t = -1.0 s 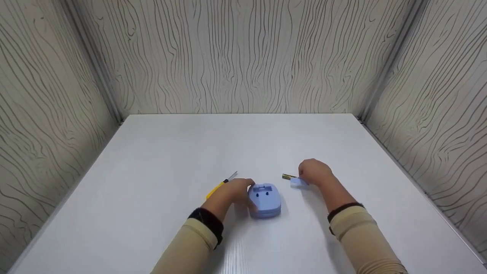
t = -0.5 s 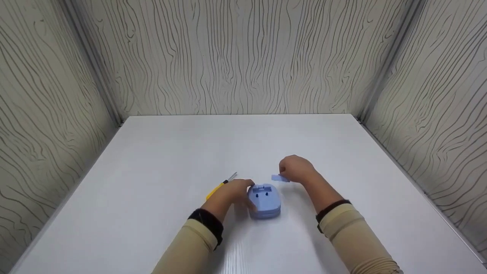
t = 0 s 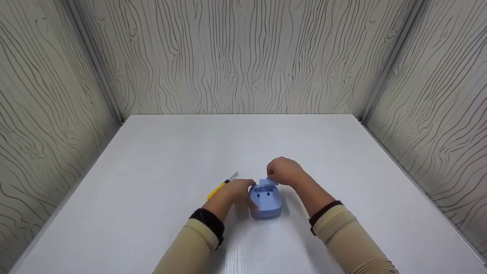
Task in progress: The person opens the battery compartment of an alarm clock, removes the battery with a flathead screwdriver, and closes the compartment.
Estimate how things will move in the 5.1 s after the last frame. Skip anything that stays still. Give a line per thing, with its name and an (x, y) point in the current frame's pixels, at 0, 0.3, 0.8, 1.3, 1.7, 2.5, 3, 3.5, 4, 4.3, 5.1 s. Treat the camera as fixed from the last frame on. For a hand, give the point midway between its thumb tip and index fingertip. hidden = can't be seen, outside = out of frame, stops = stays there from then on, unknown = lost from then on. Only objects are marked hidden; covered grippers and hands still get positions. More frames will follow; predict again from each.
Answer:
light blue alarm clock: (266, 201) (265, 201) (265, 202) (265, 201) (265, 201) (265, 202) (265, 201) (263, 201) (263, 198) (262, 190) (257, 174)
left hand: (263, 203) (263, 202) (263, 203) (262, 203) (262, 203) (263, 203) (262, 203) (263, 203) (262, 201) (265, 193) (256, 175)
right hand: (275, 186) (272, 188) (271, 191) (269, 192) (270, 192) (271, 193) (273, 197) (271, 207) (273, 204) (271, 197) (265, 181)

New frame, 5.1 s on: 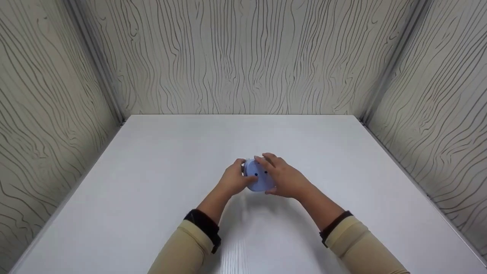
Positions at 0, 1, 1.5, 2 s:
light blue alarm clock: (259, 175) (262, 178) (263, 181) (261, 186)
left hand: (257, 175) (264, 184) (259, 188) (254, 190)
right hand: (266, 182) (269, 187) (266, 190) (262, 195)

